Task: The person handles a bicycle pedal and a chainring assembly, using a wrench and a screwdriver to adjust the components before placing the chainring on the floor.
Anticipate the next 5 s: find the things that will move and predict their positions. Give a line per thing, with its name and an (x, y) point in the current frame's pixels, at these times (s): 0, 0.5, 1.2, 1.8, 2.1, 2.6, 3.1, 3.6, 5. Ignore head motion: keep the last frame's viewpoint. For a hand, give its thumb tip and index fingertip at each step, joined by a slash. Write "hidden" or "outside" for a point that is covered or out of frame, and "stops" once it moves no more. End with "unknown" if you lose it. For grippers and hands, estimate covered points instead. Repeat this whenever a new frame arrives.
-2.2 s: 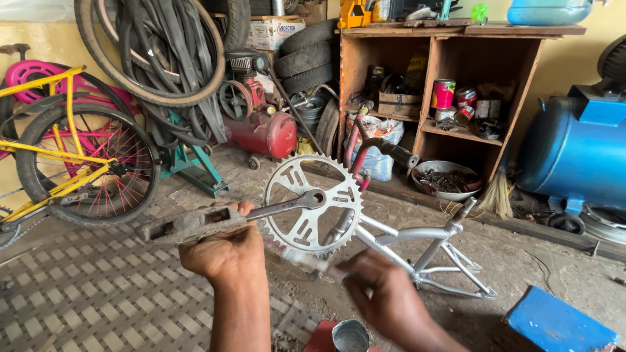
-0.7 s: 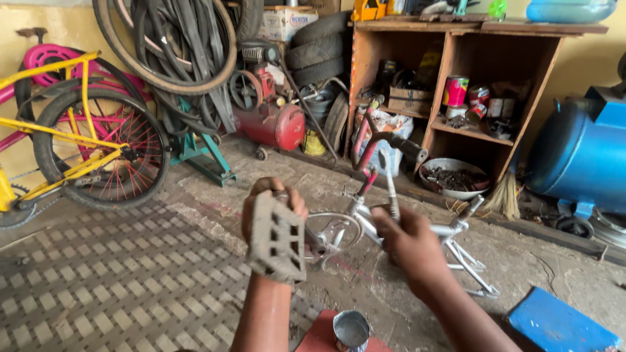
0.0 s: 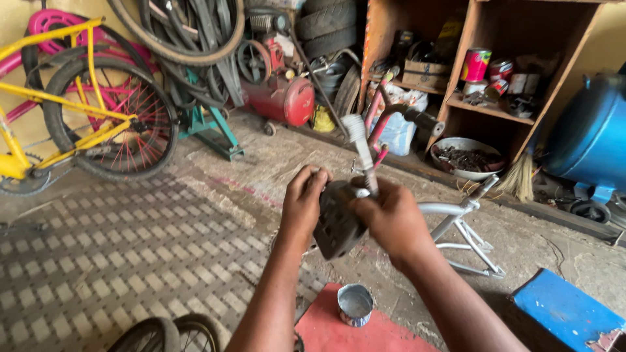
bicycle crank with chainring and pedal: (337, 220) (324, 202) (294, 221) (302, 216) (307, 212) (329, 194) (345, 204) (358, 216) (342, 214)
paint-coated toothbrush: (365, 158) (385, 162) (367, 301) (365, 292) (371, 304) (408, 245) (433, 183) (424, 197) (403, 195)
left hand: (324, 174)/(329, 181) (303, 197)/(317, 212) (285, 199)/(281, 199) (291, 193)/(286, 192) (292, 175)/(288, 175) (318, 148)/(312, 144) (346, 144)/(340, 128) (359, 154)/(350, 135) (361, 139)/(346, 131)
right hand: (353, 203)/(349, 194) (352, 188)/(355, 177) (379, 302)/(375, 300) (370, 297)/(365, 297) (381, 307)/(382, 307) (419, 261)/(411, 259) (449, 220)/(448, 196) (442, 227)/(435, 198) (433, 215)/(414, 201)

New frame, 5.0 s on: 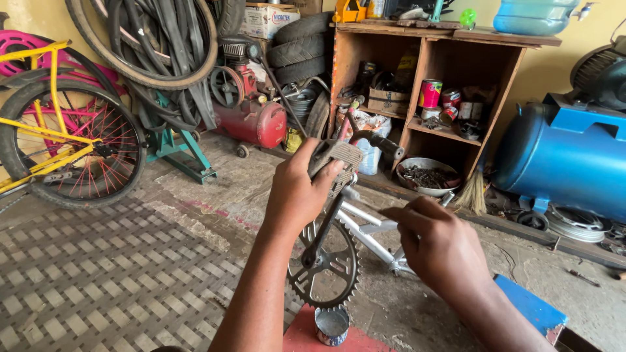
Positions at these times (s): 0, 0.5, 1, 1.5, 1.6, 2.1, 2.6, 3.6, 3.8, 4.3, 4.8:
bicycle crank with chainring and pedal: (325, 227) (318, 232) (317, 240) (319, 239) (322, 239) (319, 238) (321, 241) (318, 243) (318, 243) (315, 239) (316, 235)
paint-coated toothbrush: (377, 209) (349, 239) (343, 242) (338, 245) (337, 250) (333, 279) (356, 213) (330, 256) (350, 231) (334, 250) (318, 269)
left hand: (340, 161)/(327, 154) (345, 166)/(328, 155) (347, 162)/(330, 149) (345, 161)/(329, 143) (346, 162)/(330, 145) (345, 162)/(329, 151) (346, 165)/(331, 151) (344, 163)/(327, 150) (343, 161)/(326, 146) (341, 159)/(324, 146) (337, 157)/(321, 138)
right hand: (403, 225)/(386, 214) (375, 255)/(357, 239) (367, 260)/(358, 253) (368, 263)/(353, 249) (363, 286)/(341, 275) (357, 292)/(338, 279) (386, 231)/(370, 219) (355, 271)/(334, 259) (369, 246)/(356, 232) (365, 257)/(358, 257) (347, 284)/(329, 271)

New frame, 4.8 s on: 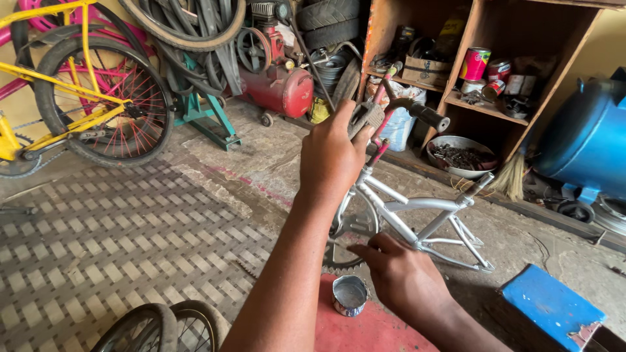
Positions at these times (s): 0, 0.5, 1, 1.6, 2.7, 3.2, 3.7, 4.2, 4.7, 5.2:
bicycle crank with chainring and pedal: (342, 210) (351, 212) (346, 215) (338, 196) (339, 186) (348, 209) (344, 212) (348, 210) (348, 198) (341, 186)
paint-coated toothbrush: (342, 245) (359, 249) (387, 246) hidden (379, 264) (420, 197) (400, 195) (400, 202) (405, 197) (376, 196)
left hand: (371, 128)/(355, 107) (374, 134)/(356, 121) (380, 138)/(361, 124) (329, 128)/(321, 131) (296, 130)/(296, 147) (305, 120)/(306, 133) (298, 118)/(301, 125) (302, 116)/(307, 121) (294, 111)/(298, 130) (304, 100)/(302, 130)
right hand: (372, 263)/(353, 248) (384, 264)/(370, 251) (411, 260)/(395, 242) (407, 251)/(403, 246) (389, 281)/(383, 276) (440, 214)/(432, 199) (421, 226)/(410, 213) (429, 231)/(414, 216) (419, 232)/(408, 228) (379, 235)/(385, 201)

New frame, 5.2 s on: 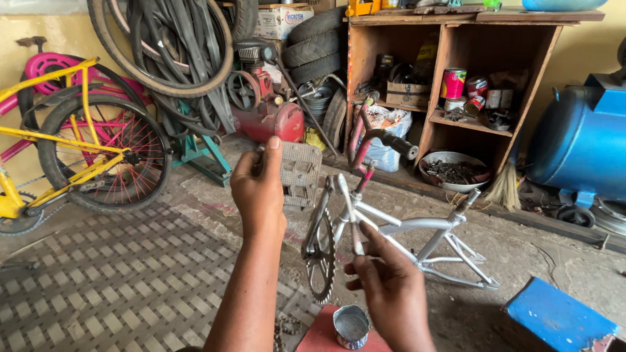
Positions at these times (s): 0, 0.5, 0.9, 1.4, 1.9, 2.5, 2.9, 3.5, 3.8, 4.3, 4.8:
bicycle crank with chainring and pedal: (316, 217) (317, 213) (325, 216) (322, 211) (324, 216) (313, 215) (312, 217) (315, 215) (316, 218) (311, 219) (323, 229)
paint-coated toothbrush: (352, 223) (340, 232) (334, 226) (322, 231) (332, 268) (320, 259) (312, 280) (303, 275) (305, 286) (301, 284) (403, 195)
left hand: (273, 141)/(274, 168) (320, 151)/(299, 145) (332, 161)/(311, 148) (334, 160)/(313, 150) (332, 156)/(312, 146) (318, 144)/(296, 141) (317, 143)/(295, 138) (315, 141)/(296, 129) (310, 136)/(288, 130) (301, 138)/(280, 138) (276, 153)/(281, 156)
right hand: (357, 261)/(362, 227) (334, 250)/(358, 210) (331, 237)/(349, 205) (324, 239)/(342, 208) (330, 272)/(340, 240) (320, 280)/(331, 244) (310, 299)/(318, 261) (295, 301)/(309, 263) (298, 321)/(311, 280) (301, 325)/(310, 281) (411, 237)/(406, 203)

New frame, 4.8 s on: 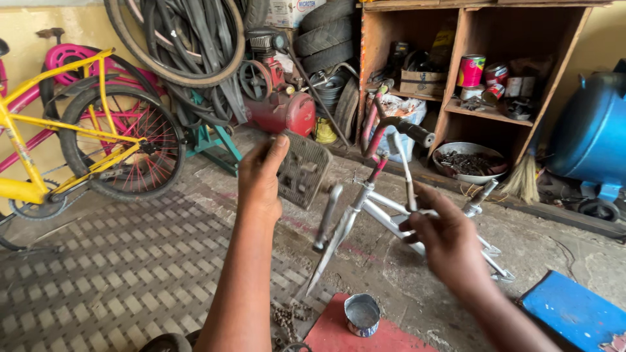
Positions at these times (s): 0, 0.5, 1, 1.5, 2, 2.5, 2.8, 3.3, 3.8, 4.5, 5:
bicycle crank with chainring and pedal: (326, 215) (290, 239) (312, 248) (314, 248) (313, 251) (313, 235) (316, 213) (313, 211) (321, 206) (317, 217) (321, 235)
paint-coated toothbrush: (408, 181) (369, 230) (351, 240) (348, 247) (345, 248) (395, 208) (376, 248) (359, 284) (348, 268) (417, 221) (411, 187)
left hand: (278, 139)/(285, 142) (242, 135)/(278, 158) (273, 141)/(292, 161) (278, 141)/(298, 162) (281, 143)/(300, 165) (256, 138)/(279, 156) (233, 137)/(256, 147) (212, 152)/(241, 153) (225, 144)/(254, 146) (313, 139)/(290, 149) (356, 180)/(324, 161)
right hand: (416, 224)/(411, 189) (395, 252)/(382, 240) (380, 239)/(371, 229) (374, 244)/(364, 234) (368, 241)/(360, 239) (414, 226)/(408, 217) (399, 279)/(391, 272) (363, 275)/(352, 258) (357, 279)/(344, 260) (429, 243)/(417, 222) (415, 206)/(408, 204)

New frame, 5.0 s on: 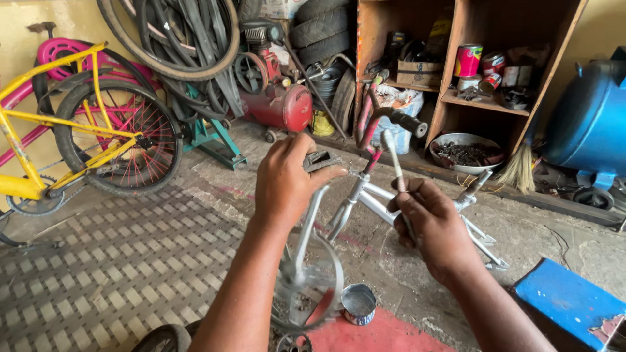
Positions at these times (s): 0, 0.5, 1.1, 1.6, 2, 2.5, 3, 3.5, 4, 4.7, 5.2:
bicycle crank with chainring and pedal: (308, 225) (334, 253) (319, 248) (288, 229) (300, 232) (316, 203) (353, 207) (352, 208) (356, 207) (358, 206) (361, 203)
paint-coated toothbrush: (399, 178) (382, 190) (356, 195) (361, 293) (364, 292) (400, 223) (355, 252) (347, 250) (343, 248) (353, 248) (347, 249)
left hand: (344, 170)/(312, 152) (352, 219)/(343, 195) (331, 204)/(308, 198) (299, 198)/(283, 198) (303, 194)/(281, 190) (317, 168)/(296, 159) (353, 165)/(331, 157) (357, 168)/(336, 158) (357, 165)/(335, 156) (358, 160)/(335, 153) (361, 157)/(339, 148)
right hand: (402, 196)/(395, 195) (368, 226)/(371, 200) (349, 223)/(352, 211) (375, 294)/(368, 291) (377, 296)/(370, 293) (406, 244)/(405, 236) (359, 277)/(355, 265) (352, 274)/(349, 264) (349, 275)/(344, 263) (347, 267)/(346, 258) (342, 264)/(341, 257)

